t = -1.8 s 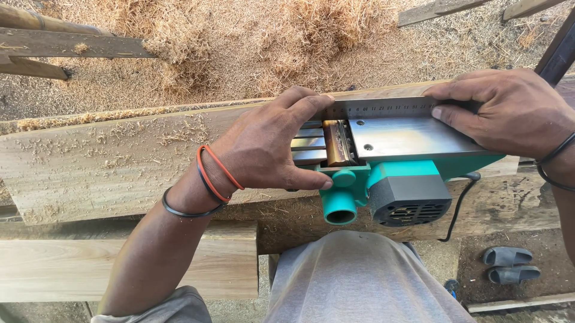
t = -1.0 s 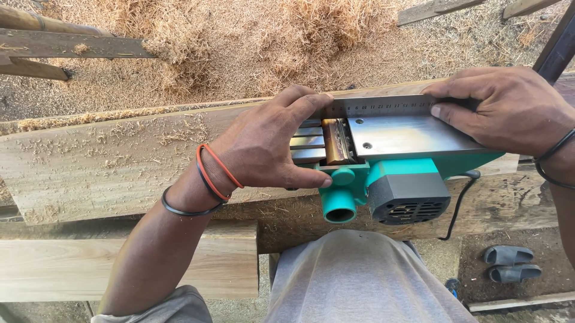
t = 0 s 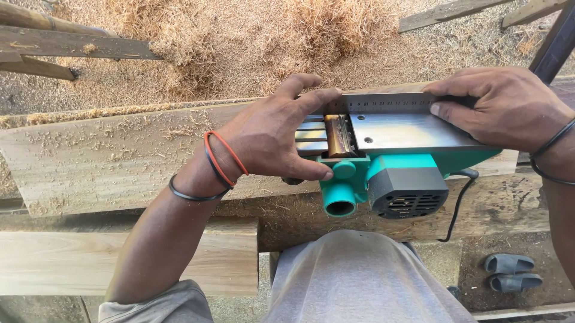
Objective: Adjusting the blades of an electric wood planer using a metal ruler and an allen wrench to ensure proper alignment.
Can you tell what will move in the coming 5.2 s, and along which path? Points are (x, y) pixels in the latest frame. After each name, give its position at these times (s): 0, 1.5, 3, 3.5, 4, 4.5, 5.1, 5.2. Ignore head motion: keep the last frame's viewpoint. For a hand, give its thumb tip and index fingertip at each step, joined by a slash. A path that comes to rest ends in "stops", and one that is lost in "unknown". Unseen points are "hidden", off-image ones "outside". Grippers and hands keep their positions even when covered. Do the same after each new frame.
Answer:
steel ruler: (403, 102) (404, 102) (407, 101) (409, 99) (419, 127) stops
left hand: (326, 178)/(337, 91) (325, 175)/(345, 91) (327, 176)/(340, 88) (328, 174)/(341, 85) (329, 178)/(350, 116) (328, 178)/(347, 118) stops
right hand: (437, 110)/(434, 92) (437, 109)/(434, 89) (437, 109)/(435, 91) (441, 108)/(438, 88) (458, 133)/(452, 114) stops

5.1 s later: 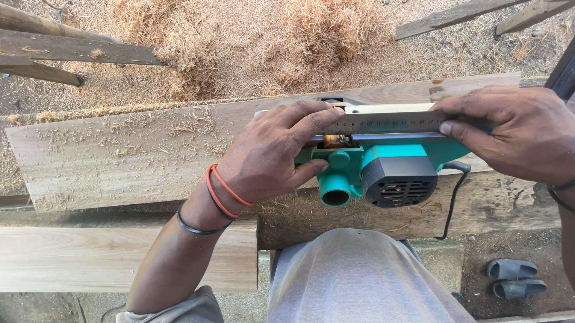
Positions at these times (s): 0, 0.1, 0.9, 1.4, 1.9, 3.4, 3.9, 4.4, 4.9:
left hand: (323, 168)/(339, 111) (323, 168)/(338, 111) (323, 168)/(338, 111) (323, 168)/(338, 111) (322, 167)/(339, 111) (337, 174)/(338, 113) stops

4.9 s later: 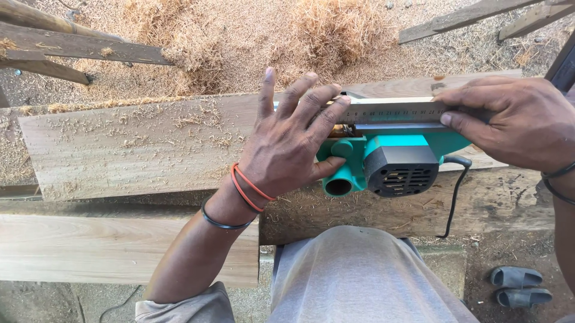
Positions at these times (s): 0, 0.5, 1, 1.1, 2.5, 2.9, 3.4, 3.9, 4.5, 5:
steel ruler: (409, 112) (406, 114) (406, 114) (406, 113) (411, 110) (409, 111) (410, 110) (402, 88) (397, 88) (396, 87)
left hand: (341, 161)/(345, 98) (341, 162)/(343, 97) (341, 161)/(343, 98) (341, 161)/(343, 98) (343, 160)/(344, 98) (344, 161)/(344, 97) (344, 161)/(346, 95) (345, 162)/(335, 68) (341, 161)/(329, 73) (340, 161)/(329, 74)
right hand: (446, 120)/(442, 101) (443, 125)/(439, 108) (445, 127)/(440, 111) (445, 127)/(440, 111) (446, 119)/(439, 99) (442, 120)/(439, 99) (441, 119)/(439, 100) (433, 95)/(431, 77) (429, 97)/(426, 80) (429, 95)/(426, 79)

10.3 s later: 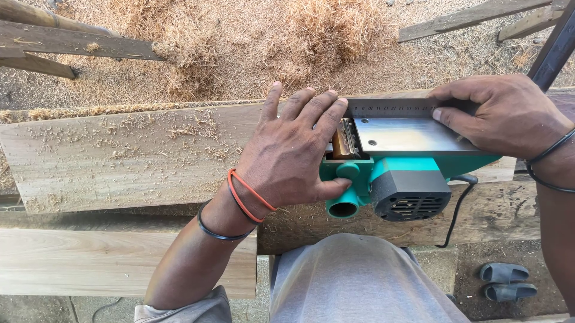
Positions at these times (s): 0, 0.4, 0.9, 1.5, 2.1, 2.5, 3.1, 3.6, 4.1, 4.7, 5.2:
steel ruler: (404, 108) (404, 108) (405, 106) (535, 83) (525, 79) stops
teal electric planer: (381, 159) (381, 159) (381, 159) (358, 148) (389, 160) (378, 168) (375, 177) stops
T-handle socket wrench: hidden hidden hidden (458, 121) (502, 123) (527, 101) (377, 124) (365, 127) (363, 125) (363, 131) (365, 137)
left hand: (345, 187)/(338, 98) (345, 186)/(338, 97) (349, 188)/(340, 96) (274, 94)/(267, 87) (346, 100)/(315, 115) (356, 120)/(320, 127) (347, 127)/(325, 127) stops
right hand: (438, 117)/(436, 97) (438, 116)/(438, 97) (443, 115)/(441, 96) (527, 114)/(532, 102) (492, 158)/(491, 135) (533, 118)/(543, 105) (415, 121)/(384, 105) (398, 117)/(369, 112) (396, 116)/(365, 110) (390, 121)/(365, 111) (385, 131)/(365, 117)

